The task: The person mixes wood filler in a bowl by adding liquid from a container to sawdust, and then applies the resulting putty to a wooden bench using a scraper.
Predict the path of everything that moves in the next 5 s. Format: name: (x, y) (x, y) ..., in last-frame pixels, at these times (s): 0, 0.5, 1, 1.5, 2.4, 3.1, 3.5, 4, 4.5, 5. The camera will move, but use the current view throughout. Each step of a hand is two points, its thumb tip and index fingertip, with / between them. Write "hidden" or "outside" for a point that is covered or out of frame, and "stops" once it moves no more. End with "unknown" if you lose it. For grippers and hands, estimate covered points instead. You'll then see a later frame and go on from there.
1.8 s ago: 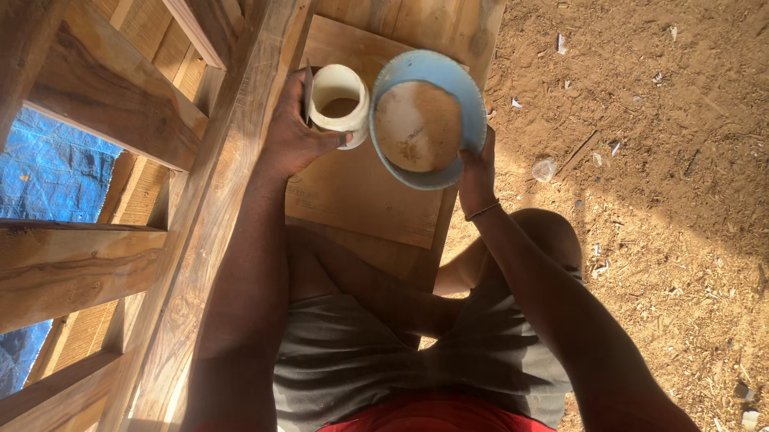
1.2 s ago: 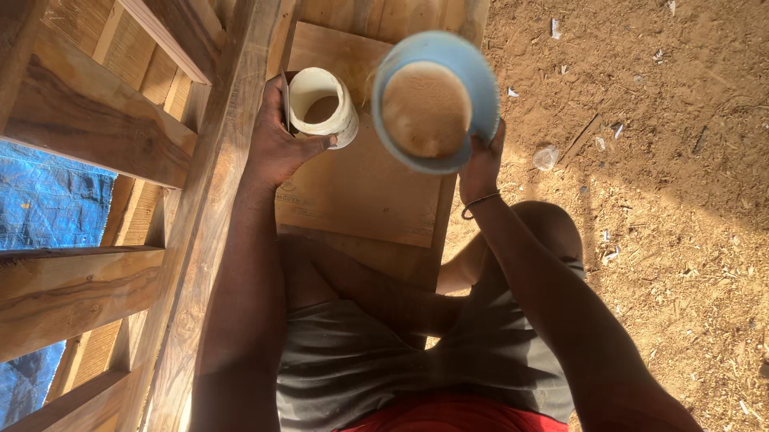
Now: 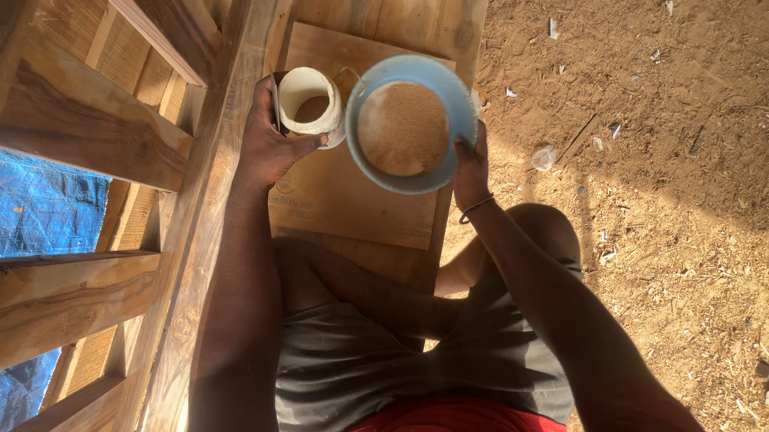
blue round sieve bowl: (411, 124) (399, 127) (403, 124) (410, 115) (615, 62) (505, 43) outside stops
open white plastic jar: (311, 107) (307, 106) (308, 103) (314, 102) (325, 95) (347, 96) (347, 100) (360, 115) (380, 123) (406, 65)
flat metal scraper: (275, 102) (273, 101) (275, 98) (280, 96) (291, 88) (315, 88) (314, 92) (333, 107) (350, 113) (335, 101)
square plywood board: (351, 156) (351, 156) (351, 156) (351, 156) (351, 156) (351, 156) (351, 156) (375, 141) (340, 123) (337, 130)
left hand: (332, 137)/(296, 74) (328, 136)/(289, 73) (331, 133)/(294, 71) (333, 133)/(300, 68) (338, 133)/(304, 70) (358, 134)/(331, 70) (357, 136)/(329, 70) (371, 151)/(347, 83) (383, 162)/(364, 90) (368, 128)/(344, 74)
right hand: (459, 138)/(467, 116) (454, 134)/(464, 112) (462, 131)/(473, 115) (469, 126)/(475, 107) (585, 126)/(560, 114) (544, 73)/(520, 81) (455, 140)/(458, 147) (446, 193)/(443, 199) (406, 186)/(418, 146) (391, 101)/(425, 52)

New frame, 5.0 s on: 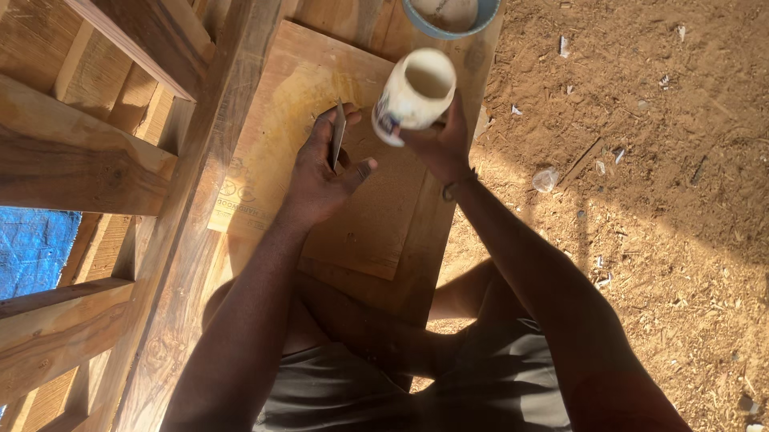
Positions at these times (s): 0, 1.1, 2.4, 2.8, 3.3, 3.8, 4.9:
open white plastic jar: (415, 96) (383, 33) stops
flat metal scraper: (338, 134) (373, 164) (474, 119) (450, 182) (435, 251) (464, 214) (444, 180)
left hand: (372, 164)/(348, 106) (361, 152)/(368, 137) (473, 276)/(471, 271) (483, 293)/(481, 293) (491, 322)/(484, 325) (472, 279)/(470, 271) (437, 202)/(434, 199)
right hand: (397, 129)/(434, 81) (411, 139)/(397, 143) (483, 131)/(471, 119) (459, 191)/(449, 182) (442, 248)/(438, 242) (462, 207)/(465, 200) (470, 193)/(454, 177)

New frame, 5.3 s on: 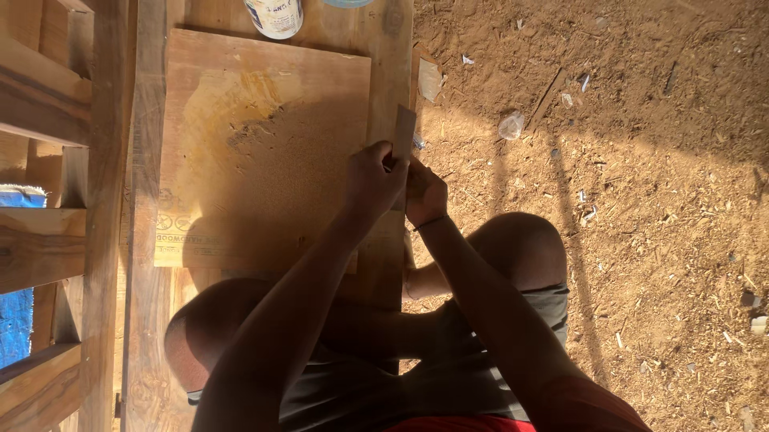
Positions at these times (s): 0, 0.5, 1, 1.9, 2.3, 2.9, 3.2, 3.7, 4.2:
flat metal scraper: (402, 144) (187, 101) (194, 102) (289, 100) (362, 156) (388, 94) (381, 113) (410, 128) (398, 160)
square plywood board: (263, 152) (263, 152) (278, 148) (280, 179) stops
left hand: (405, 160)/(394, 163) (199, 108)/(208, 115) (196, 125)/(181, 118) (278, 117)/(275, 109) (358, 171)/(356, 153) (336, 147)/(279, 82) (333, 150)/(279, 85) (334, 160)/(300, 104) (336, 164)/(311, 114)
right hand: (423, 167)/(401, 155) (452, 128)/(440, 130) (378, 197)/(381, 187) (402, 183)/(417, 154) (372, 168)/(364, 141) (410, 105)/(400, 98) (404, 131)/(401, 125) (416, 152)/(422, 147) (403, 180)/(410, 172)

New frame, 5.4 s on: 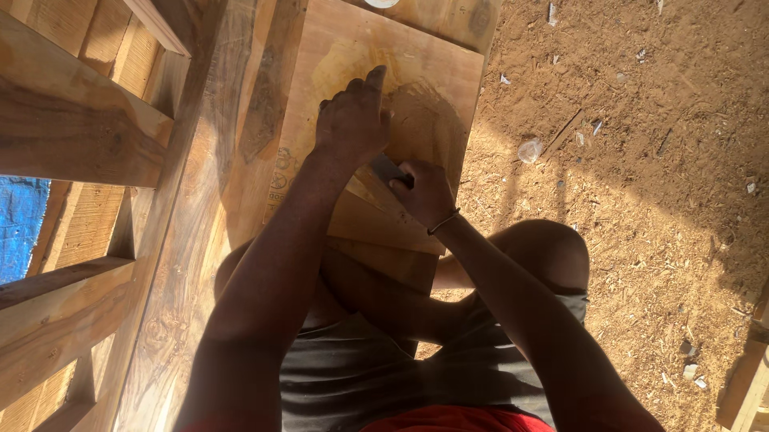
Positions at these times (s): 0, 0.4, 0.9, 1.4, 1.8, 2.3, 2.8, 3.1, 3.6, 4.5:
flat metal scraper: (390, 170) (399, 164) (357, 142) (403, 203) (391, 162) (437, 105) (420, 109) (397, 108) (438, 101) (421, 132)
left hand: (387, 116)/(375, 66) (382, 110)/(371, 62) (335, 76)/(328, 41) (374, 107)/(365, 73) (372, 111)/(364, 78) (378, 113)/(373, 90) (382, 118)/(377, 93) (381, 119)/(375, 96) (380, 121)/(378, 97) (382, 120)/(382, 102)
right hand: (393, 182)/(402, 174) (404, 180)/(411, 176) (360, 151)/(371, 151) (422, 199)/(424, 196) (414, 166)/(415, 161) (461, 111)/(447, 99) (442, 130)/(433, 112) (420, 123)/(402, 103) (460, 122)/(450, 106) (426, 161)/(429, 152)

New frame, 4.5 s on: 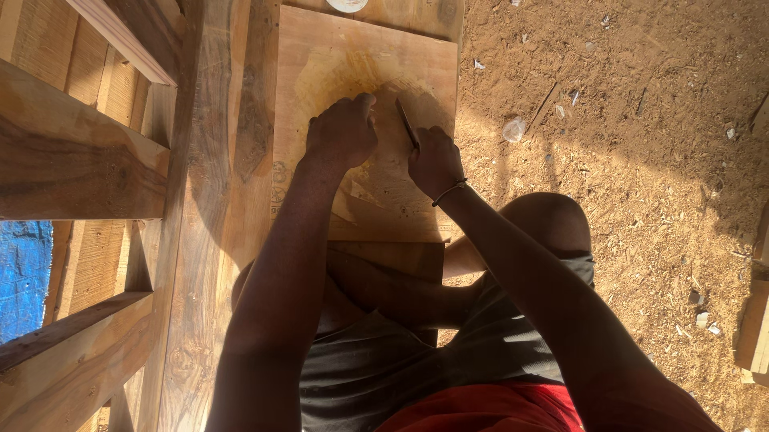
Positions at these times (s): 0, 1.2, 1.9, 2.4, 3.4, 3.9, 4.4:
flat metal scraper: (407, 124) (390, 180) (382, 122) (383, 138) (383, 140) (387, 140) (384, 155)
left hand: (369, 118)/(366, 99) (365, 112)/(345, 45) (339, 104)/(321, 57) (349, 108)/(334, 70) (356, 114)/(346, 85) (362, 120)/(355, 93) (362, 120)/(354, 92)
right hand: (417, 151)/(419, 142) (420, 175)/(411, 173) (412, 121)/(392, 114) (416, 135)/(398, 129) (405, 138)/(398, 132) (419, 143)/(400, 136) (415, 161)/(396, 152)

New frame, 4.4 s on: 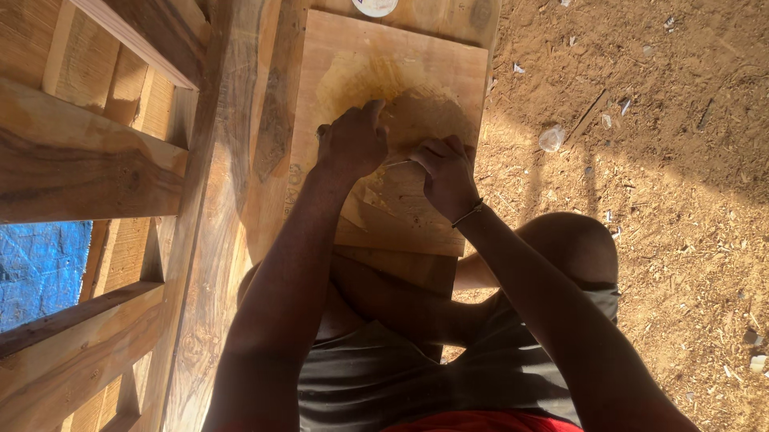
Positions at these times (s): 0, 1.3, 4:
flat metal scraper: (401, 163) (408, 190) (372, 75)
left hand: (381, 128)/(375, 99) (386, 141)/(384, 111) (372, 83)/(387, 75)
right hand: (432, 171)/(413, 161) (438, 192)/(420, 186) outside

